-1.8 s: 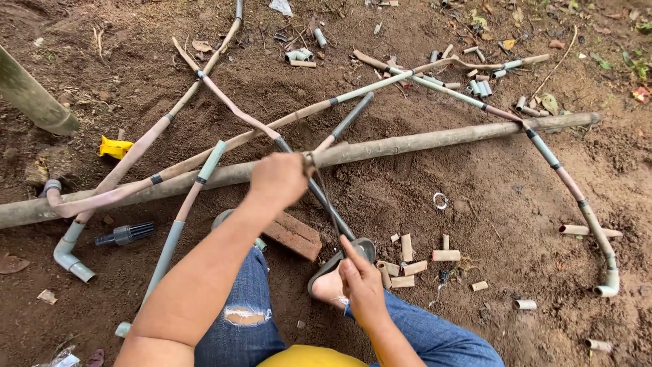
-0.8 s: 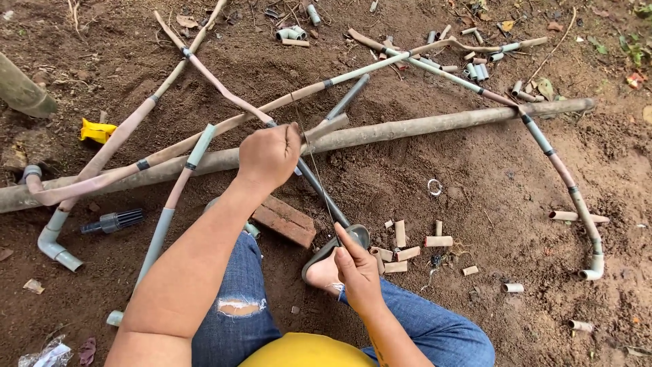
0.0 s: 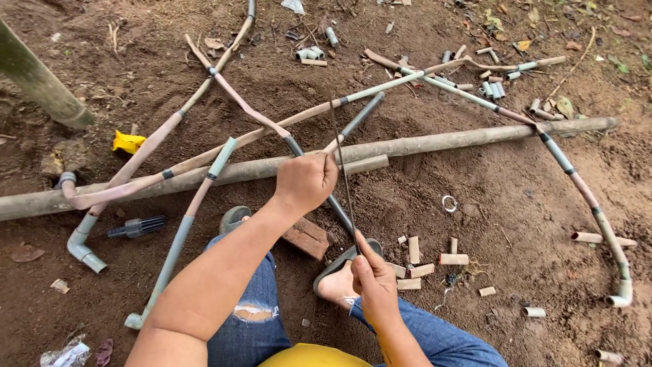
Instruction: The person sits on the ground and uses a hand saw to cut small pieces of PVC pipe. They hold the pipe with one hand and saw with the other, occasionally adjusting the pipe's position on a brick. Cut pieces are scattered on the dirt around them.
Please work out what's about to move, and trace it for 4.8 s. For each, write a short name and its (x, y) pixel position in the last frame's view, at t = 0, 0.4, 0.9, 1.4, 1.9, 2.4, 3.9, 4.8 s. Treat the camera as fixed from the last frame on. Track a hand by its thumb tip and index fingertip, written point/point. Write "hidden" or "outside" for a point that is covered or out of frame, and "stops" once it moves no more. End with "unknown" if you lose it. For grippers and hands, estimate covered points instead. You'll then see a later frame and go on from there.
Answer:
hacksaw blade: (345, 178) (333, 179) (342, 179) (343, 170) (352, 179) (353, 161) (333, 186) (335, 200)
short grey-beige PVC pipe: (351, 167) (329, 141) (347, 167) (350, 174) (359, 172) (363, 176) (335, 175) (333, 174)
left hand: (328, 156)/(325, 168) (306, 134)/(304, 157) (327, 153)/(319, 169) (332, 154)/(325, 167) (336, 183)/(337, 182) (345, 179)/(342, 190) (319, 178)/(313, 174) (312, 177)/(305, 180)
right hand: (356, 259)/(356, 232) (356, 265)/(354, 240) (361, 261)/(357, 237) (357, 250)/(354, 226) (363, 249)/(363, 219) (371, 247)/(363, 221) (356, 282)/(356, 253) (359, 285)/(357, 261)

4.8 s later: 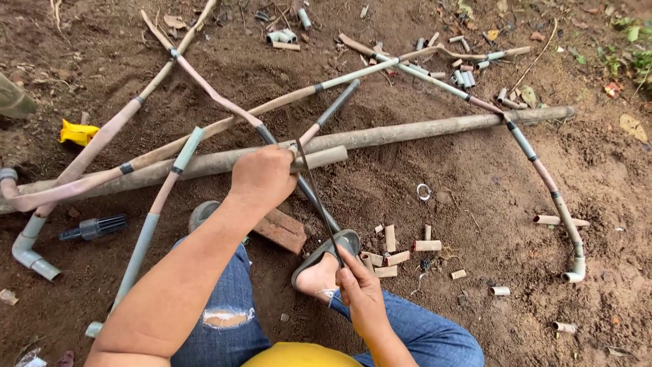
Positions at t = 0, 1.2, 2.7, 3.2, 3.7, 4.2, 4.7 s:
hacksaw blade: (314, 188) (325, 187) (334, 189) (332, 182) (326, 189) (318, 195) (337, 202)
short grey-beige PVC pipe: (311, 161) (325, 160) (337, 173) (336, 167) (323, 155) (305, 139) (336, 163)
left hand: (289, 164)/(282, 168) (305, 166)/(298, 168) (320, 176)/(314, 176) (322, 169)/(316, 169) (307, 157)/(300, 157) (293, 139)/(279, 142) (310, 157)/(303, 161)
right hand: (341, 271)/(338, 248) (349, 277)/(345, 252) (351, 264)/(349, 243) (348, 262)/(346, 237) (348, 269)/(343, 246) (347, 278)/(342, 255) (354, 274)/(347, 249)

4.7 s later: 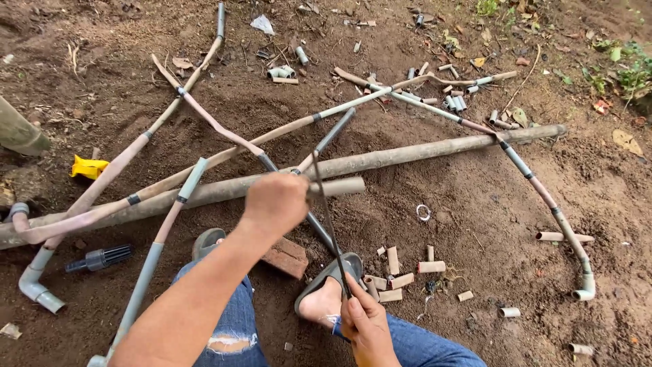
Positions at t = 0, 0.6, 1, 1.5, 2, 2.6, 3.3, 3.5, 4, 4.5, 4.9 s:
hacksaw blade: (330, 226) (325, 207) (325, 235) (330, 204) (338, 203) (330, 208) (318, 218) (321, 221) (343, 218) (350, 201) (353, 198)
short grey-beige PVC pipe: (326, 189) (325, 186) (315, 182) (333, 202) (343, 210) (329, 191) (321, 204) (323, 203) (347, 232) (356, 240) (359, 242)
left hand: (301, 184)/(294, 188) (302, 188)/(296, 187) (297, 180)/(286, 185) (313, 202)/(306, 203) (326, 204)/(316, 208) (313, 192)/(303, 196) (302, 205)/(290, 206) (308, 202)/(295, 206) (331, 229)/(319, 231) (334, 239)/(331, 235) (337, 241)/(333, 240)
right hand: (349, 299)/(342, 274) (351, 296)/(342, 272) (348, 304)/(339, 278) (350, 288)/(342, 263) (356, 286)/(347, 262) (353, 292)/(346, 267) (344, 297)/(337, 273) (344, 298)/(336, 271) (354, 286)/(350, 259) (361, 281)/(358, 254) (359, 283)/(359, 254)

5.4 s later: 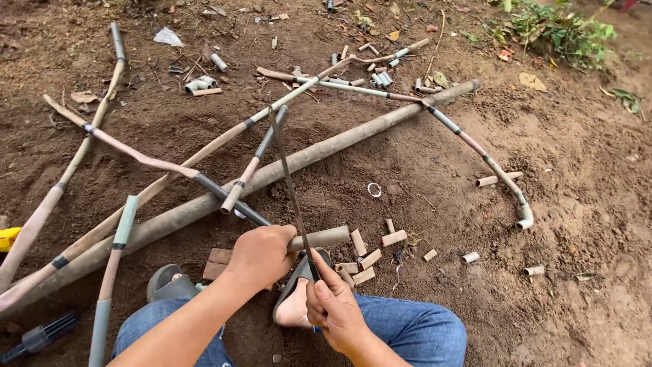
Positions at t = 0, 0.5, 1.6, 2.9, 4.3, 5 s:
hacksaw blade: (293, 199) (313, 191) (281, 234) (258, 255) (274, 228) (308, 185)
short grey-beige PVC pipe: (310, 241) (274, 208) (243, 180) (237, 201) (282, 225) (262, 199)
left hand: (290, 249)/(284, 248) (283, 220)/(271, 226) (237, 197)/(231, 181) (208, 202)/(200, 210) (258, 218)/(249, 231) (244, 202)/(244, 210)
right hand: (317, 282)/(309, 251) (353, 296)/(314, 274) (320, 306)/(306, 278) (304, 319)/(287, 291) (300, 278)/(289, 252) (323, 284)/(309, 254)

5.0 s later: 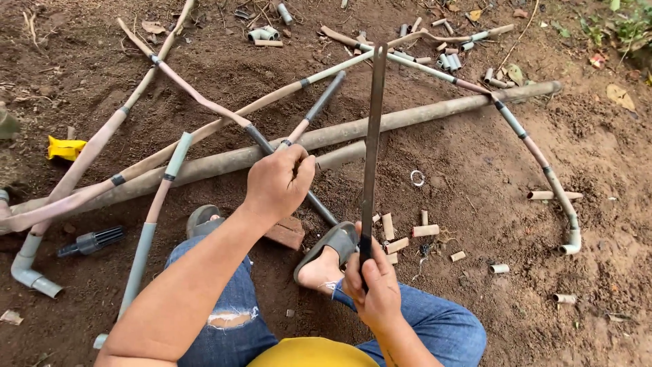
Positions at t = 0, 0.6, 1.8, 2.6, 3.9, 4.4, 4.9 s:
hacksaw blade: (373, 158) (351, 180) (444, 129) (336, 195) (311, 219) (310, 219) (300, 218)
short grey-beige PVC pipe: (327, 161) (314, 130) (354, 192) (299, 154) (290, 151) (289, 150) (285, 150)
left hand: (310, 160)/(306, 168) (306, 155)/(314, 142) (354, 201)/(352, 169) (274, 162)/(273, 157) (276, 159)/(265, 165) (274, 159)/(261, 168) (271, 165)/(261, 163)
right hand: (366, 259)/(357, 226) (358, 282)/(359, 247) (388, 209)/(400, 189) (345, 276)/(346, 243) (342, 295)/(333, 267) (344, 294)/(334, 267) (335, 293)/(323, 268)

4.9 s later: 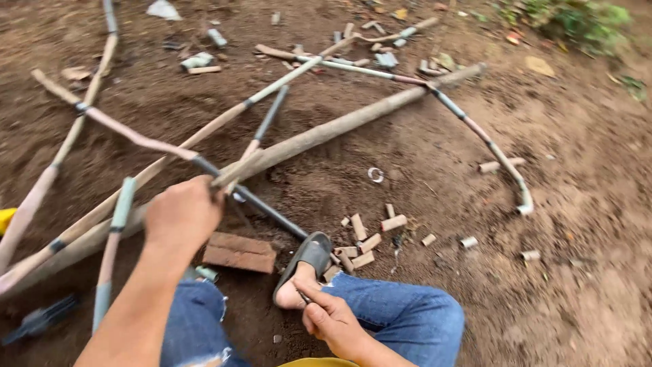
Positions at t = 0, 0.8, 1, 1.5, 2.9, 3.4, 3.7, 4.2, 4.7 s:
hacksaw blade: (260, 240) (256, 243) (263, 234) (282, 223) (262, 199) (260, 192) (249, 194) (258, 203) (261, 220)
short grey-beige PVC pipe: (228, 175) (221, 177) (264, 203) (270, 191) (282, 213) (285, 224) (265, 202) (280, 221) (271, 217)
left hand: (217, 194)/(206, 194) (216, 191)/(199, 204) (252, 214)/(236, 230) (252, 203)/(246, 207) (267, 222)/(255, 229) (267, 232)/(255, 234) (253, 213)/(236, 223) (267, 236)/(255, 239) (263, 227)/(245, 236)
right hand: (310, 305)/(294, 283) (307, 307)/(291, 287) (311, 296)/(296, 274) (320, 286)/(307, 267) (304, 280)/(293, 253) (305, 280)/(293, 255) (301, 286)/(289, 261) (298, 280)/(287, 253) (303, 296)/(292, 271)

